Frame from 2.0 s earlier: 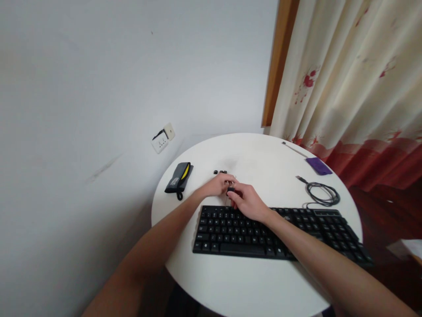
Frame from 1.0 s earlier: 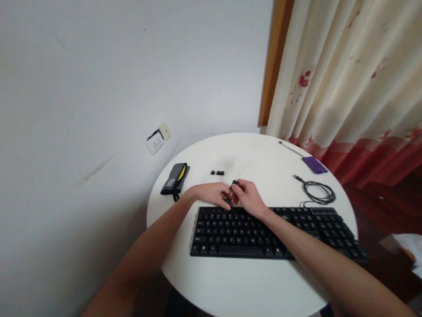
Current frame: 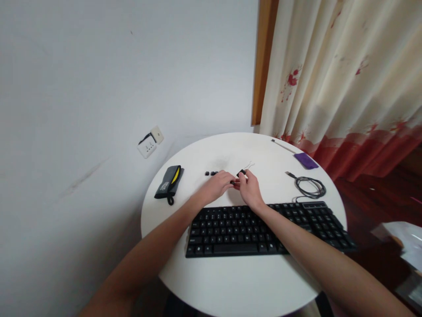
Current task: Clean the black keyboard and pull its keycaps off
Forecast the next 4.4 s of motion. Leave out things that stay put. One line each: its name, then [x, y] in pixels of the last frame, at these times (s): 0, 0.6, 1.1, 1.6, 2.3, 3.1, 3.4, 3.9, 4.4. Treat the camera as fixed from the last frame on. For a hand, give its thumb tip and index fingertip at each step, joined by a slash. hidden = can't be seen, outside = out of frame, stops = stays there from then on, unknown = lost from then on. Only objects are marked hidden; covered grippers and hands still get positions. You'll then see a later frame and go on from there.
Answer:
wire keycap puller with black handle: [241, 173] [244, 173] [241, 173] [240, 174] [238, 174] [225, 188] [225, 188] [226, 202] [229, 187]
black keycap: [233, 183] [235, 185] [222, 174] stops
left hand: [233, 185]/[236, 184] [235, 187]/[239, 185] [223, 176]/[224, 175] [222, 175]/[223, 172] [221, 175]/[222, 172] [225, 190]/[230, 191] [223, 191]/[228, 193] [217, 216]/[224, 208] [226, 211]/[226, 209]
right hand: [239, 172]/[237, 176] [241, 172]/[240, 177] [240, 173]/[238, 179] [238, 174]/[236, 180] [236, 174]/[234, 180] [224, 190]/[222, 196] [225, 190]/[225, 197] [224, 206]/[229, 209] [227, 190]/[228, 198]

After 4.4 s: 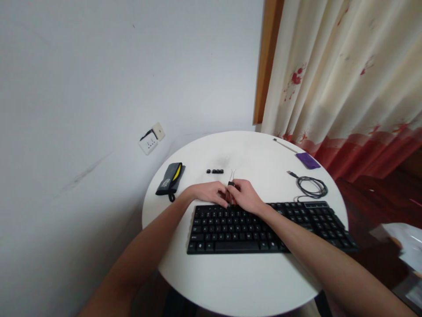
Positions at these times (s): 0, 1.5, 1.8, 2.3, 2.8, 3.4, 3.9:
wire keycap puller with black handle: [231, 185] [246, 172] [246, 172] [243, 173] stops
black keycap: [228, 205] [236, 183] [233, 177] [226, 174] stops
left hand: [227, 209]/[227, 207] [237, 184]/[238, 182] [236, 180]/[236, 178] [228, 176]/[228, 174] [228, 174]/[228, 171] stops
right hand: [229, 188]/[230, 196] [243, 171]/[241, 178] [244, 172]/[241, 178] [241, 174]/[238, 180] stops

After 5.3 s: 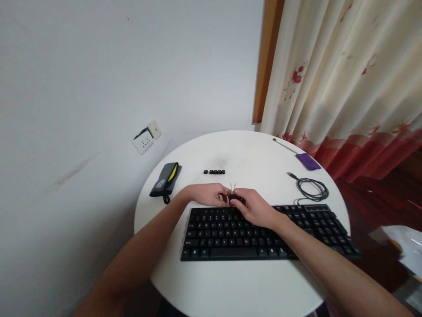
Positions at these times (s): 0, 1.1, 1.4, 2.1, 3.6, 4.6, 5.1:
wire keycap puller with black handle: [233, 197] [252, 176] [254, 175] [255, 174] [241, 189] [242, 195] [243, 191]
black keycap: [232, 210] [241, 187] [245, 189] [231, 170] stops
left hand: [228, 211]/[230, 208] [241, 192]/[244, 183] [244, 190]/[247, 189] [232, 173]/[231, 172] [233, 205]/[235, 204] [237, 217]/[237, 208] [239, 215]/[240, 208]
right hand: [233, 202]/[233, 207] [248, 177]/[246, 181] [249, 176]/[250, 181] [250, 175]/[249, 180] [240, 193]/[242, 200] [241, 200]/[241, 205] [242, 197]/[241, 202]

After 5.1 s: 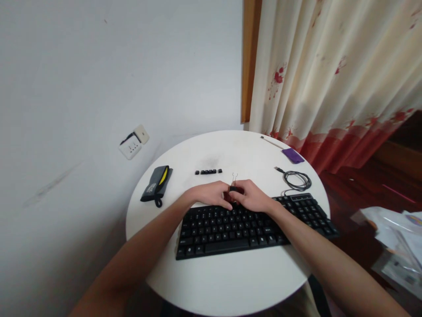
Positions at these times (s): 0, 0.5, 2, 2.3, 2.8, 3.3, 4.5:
wire keycap puller with black handle: [233, 188] [246, 171] [250, 167] [248, 168] [248, 169] [246, 170] [252, 178]
black keyboard: [255, 225] [255, 225] [255, 225] [255, 225] [255, 225] [255, 225] [232, 218]
black keycap: [234, 203] [236, 184] [227, 172] [225, 170] stops
left hand: [231, 211]/[232, 205] [236, 186]/[239, 180] [228, 176]/[229, 174] [227, 174]/[226, 171] [225, 173]/[225, 170] [225, 172]/[224, 166] [215, 240]/[229, 191]
right hand: [233, 194]/[232, 199] [241, 172]/[241, 177] [246, 168]/[245, 174] [244, 169]/[243, 177] [244, 170]/[242, 177] [242, 170]/[242, 177] [248, 178]/[250, 184]

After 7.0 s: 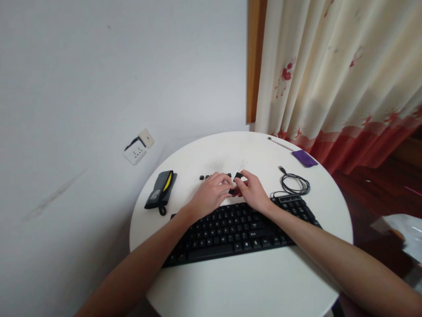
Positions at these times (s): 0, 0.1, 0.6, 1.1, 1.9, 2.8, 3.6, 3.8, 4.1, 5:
wire keycap puller with black handle: [238, 177] [238, 177] [246, 171] [249, 168] [253, 164] [249, 167] [227, 196] [230, 191] [230, 195] [237, 178]
black keycap: [232, 192] [232, 194] [224, 188] [222, 181] [233, 173] stops
black keycap: hidden hidden hidden hidden hidden hidden hidden [230, 208] [230, 208] [231, 193]
left hand: [232, 194]/[236, 191] [233, 197]/[236, 193] [227, 193]/[229, 188] [224, 185]/[226, 180] [235, 176]/[236, 174] [234, 173]/[232, 168] [225, 200]/[228, 203] [225, 211]/[229, 209] [229, 216]/[230, 207] [233, 197]/[233, 188]
right hand: [234, 179]/[236, 182] [235, 178]/[237, 182] [242, 172]/[243, 175] [245, 169]/[246, 173] [249, 165]/[250, 169] [245, 169]/[246, 173] [228, 201]/[233, 207] [229, 196]/[232, 202] [230, 199]/[232, 205] [234, 181]/[233, 183]

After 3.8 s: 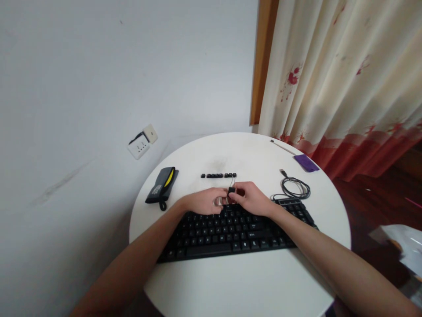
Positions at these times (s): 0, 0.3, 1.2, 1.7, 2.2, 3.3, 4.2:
wire keycap puller with black handle: [231, 190] [230, 194] [239, 178] [244, 175] [260, 163] [263, 160] [267, 158]
black keycap: [230, 207] [230, 207] [232, 192] [236, 191] [240, 174] stops
left hand: [225, 210]/[229, 208] [229, 215]/[230, 207] [234, 197]/[234, 187] [234, 193]/[238, 189] [244, 179]/[242, 179] [231, 168]/[235, 168] [237, 208]/[238, 185]
right hand: [230, 195]/[232, 201] [231, 199]/[232, 204] [236, 181]/[234, 183] [239, 176]/[241, 180] [257, 163]/[257, 168] [260, 161]/[258, 166] [264, 159]/[263, 163]

